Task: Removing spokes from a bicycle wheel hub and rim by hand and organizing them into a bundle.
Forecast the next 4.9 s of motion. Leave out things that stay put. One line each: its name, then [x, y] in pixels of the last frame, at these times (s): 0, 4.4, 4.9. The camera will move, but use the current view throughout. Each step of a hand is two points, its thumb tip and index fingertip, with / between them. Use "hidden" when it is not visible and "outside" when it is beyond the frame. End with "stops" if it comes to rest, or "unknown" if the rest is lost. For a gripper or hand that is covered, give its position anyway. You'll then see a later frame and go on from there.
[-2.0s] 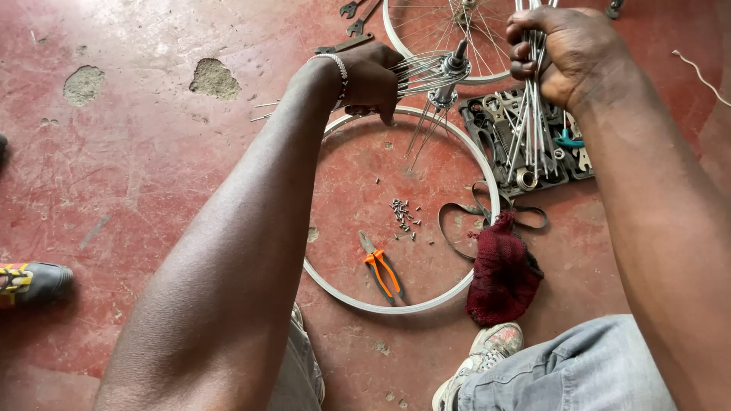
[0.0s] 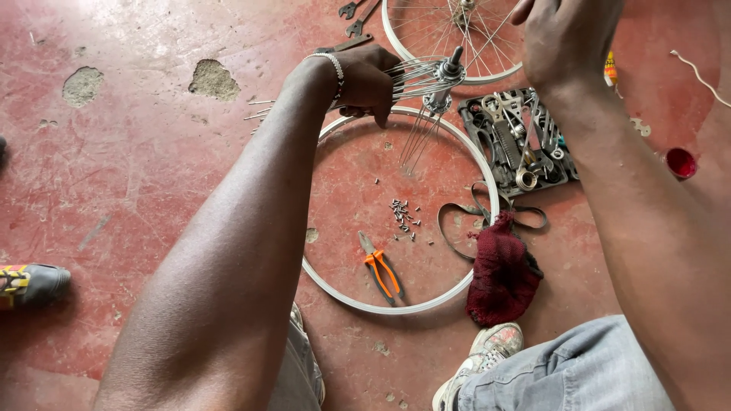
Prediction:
silver wheel hub with spokes: [443, 83] [448, 81] [451, 118]
left hand: [377, 121]/[380, 109] [381, 122]/[386, 103] [377, 137]/[392, 126]

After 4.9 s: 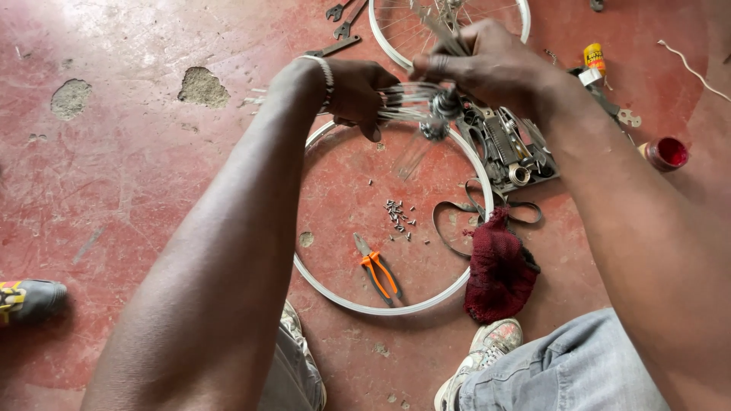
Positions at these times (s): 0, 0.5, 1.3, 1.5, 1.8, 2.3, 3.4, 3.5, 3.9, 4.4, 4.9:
silver wheel hub with spokes: [440, 114] [417, 176] [404, 144] [403, 144] [393, 153] [381, 118] [384, 110] stops
bundle of loose metal spokes: [449, 40] [450, 158] [428, 113] [424, 112] [423, 126] [476, 85] [497, 53] [498, 56] [486, 66] [514, 7] outside
left hand: [367, 136]/[382, 124] [362, 171]/[380, 145] [307, 61]/[349, 81] [355, 15]/[371, 58] [389, 39]/[400, 56] [310, 20]/[331, 35] outside/[331, 20] outside/[332, 20] outside/[336, 20] outside/[331, 20] outside/[332, 21]
right hand: [419, 66]/[438, 83] [386, 153]/[398, 159] [385, 105]/[382, 117] [379, 108]/[372, 109] [366, 112]/[371, 109] [461, 28]/[454, 64] outside/[463, 29] outside/[466, 31] [486, 6]/[468, 40] outside/[471, 13] outside/[446, 2]

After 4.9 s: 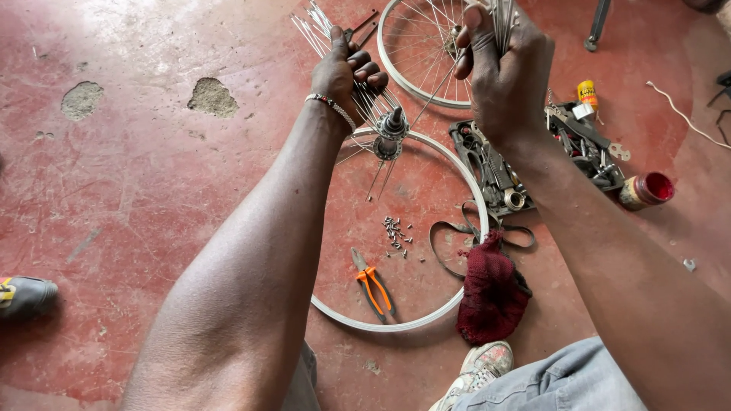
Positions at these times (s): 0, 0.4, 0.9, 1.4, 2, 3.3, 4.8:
silver wheel hub with spokes: [389, 134] [391, 134] [392, 133] [396, 125] [404, 81] [390, 92] [419, 178]
bundle of loose metal spokes: [501, 40] [474, 51] [491, 38] [456, 125] [435, 156] [471, 116] [469, 135]
left hand: [325, 25]/[348, 47] [327, 25]/[348, 46] [328, 23]/[349, 45] [323, 21]/[346, 39] [326, 52]/[327, 48] [292, 47]/[312, 55] [426, 71]/[415, 86]
right hand: [467, 12]/[460, 41] [426, 40]/[434, 63] [450, 27]/[445, 52] [424, 131]/[414, 121] [396, 137]/[393, 140] [428, 136]/[435, 137] [425, 122]/[424, 142]

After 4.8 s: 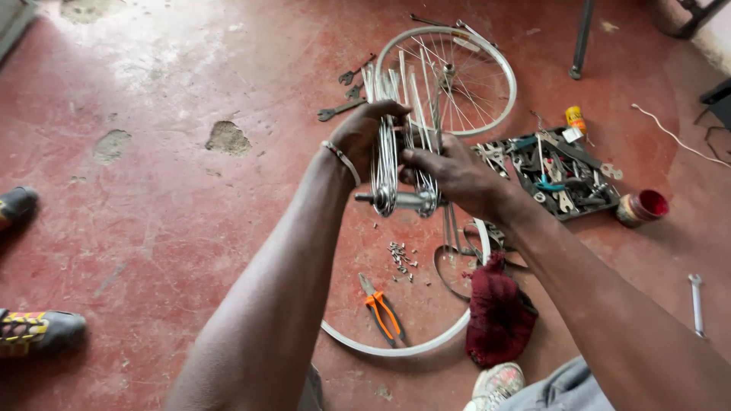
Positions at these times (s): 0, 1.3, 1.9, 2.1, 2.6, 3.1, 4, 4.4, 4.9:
silver wheel hub with spokes: [404, 200] [406, 177] [403, 172] [399, 182] [399, 207] [401, 201] [394, 186] stops
bundle of loose metal spokes: [442, 160] [450, 167] [487, 109] [482, 119] [468, 127] [468, 95] [484, 121] [461, 125] [460, 114]
left hand: [403, 110]/[395, 123] [337, 64]/[348, 97] [319, 65]/[307, 108] [324, 62]/[307, 106] [367, 82]/[399, 72] [355, 84]/[370, 84] [323, 77]/[336, 82] [323, 77]/[335, 82] [328, 77]/[343, 79]
right hand: [404, 152]/[406, 168] [390, 156]/[414, 139] [474, 72]/[465, 90] [473, 70]/[456, 87] [440, 80]/[438, 101] [419, 88]/[430, 96] [439, 81]/[457, 88] [413, 105]/[419, 91] [408, 118]/[390, 126]

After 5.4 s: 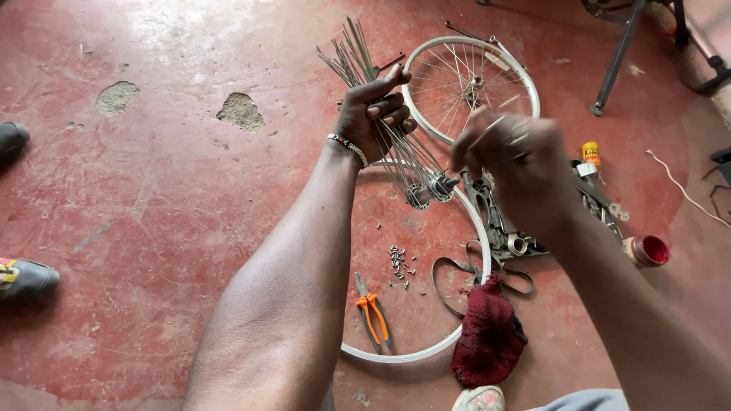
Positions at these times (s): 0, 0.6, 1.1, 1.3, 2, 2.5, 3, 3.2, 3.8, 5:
silver wheel hub with spokes: [429, 191] [434, 181] [432, 175] [435, 184] [424, 208] [428, 211] [425, 212] [422, 217] [426, 212] [434, 199]
bundle of loose metal spokes: [514, 143] [524, 126] [491, 181] [489, 179] [511, 156] [509, 168] [501, 145] [505, 161] [501, 165] [474, 155]
left hand: [390, 72]/[406, 71] [380, 59]/[393, 67] [353, 53]/[367, 74] [368, 54]/[378, 78] [396, 66]/[404, 88] [407, 81]/[438, 79] [411, 86]/[441, 83] [421, 92]/[449, 94] [418, 92]/[436, 92] [401, 79]/[421, 79]
right hand: [477, 140]/[472, 176] [477, 114]/[456, 125] [449, 188]/[439, 169] [452, 189]/[440, 179] [486, 108]/[493, 146] [490, 106]/[478, 149] [485, 108]/[478, 149] [476, 110]/[467, 150] [454, 127]/[450, 161] [435, 156]/[441, 161]

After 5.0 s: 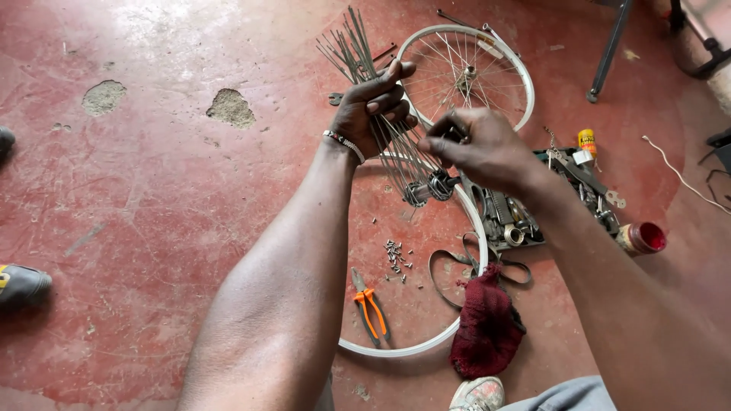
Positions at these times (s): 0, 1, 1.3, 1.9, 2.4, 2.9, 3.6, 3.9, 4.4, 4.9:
silver wheel hub with spokes: [428, 190] [433, 175] [443, 171] [451, 153] [446, 160] [444, 166] [430, 178] [424, 186] [424, 178] [424, 173]
bundle of loose metal spokes: [468, 143] [533, 94] [523, 98] [546, 99] [520, 160] [506, 160] [519, 108] [564, 87] [613, 91] [646, 94]
left hand: [391, 65]/[412, 65] [372, 49]/[399, 47] [379, 46]/[403, 44] [366, 32]/[392, 27] [365, 35]/[390, 34] [364, 39]/[387, 41] [358, 42]/[373, 60] [361, 45]/[377, 58] [351, 45]/[364, 62] [347, 46]/[360, 62]
right hand: [428, 145]/[435, 149] [502, 72]/[500, 86] [491, 79]/[477, 113] [510, 62]/[493, 80] [511, 97]/[495, 108] [496, 100]/[483, 107] [499, 75]/[504, 94] [535, 48]/[544, 75] [660, 34]/[625, 52] [701, 67]/[650, 94]

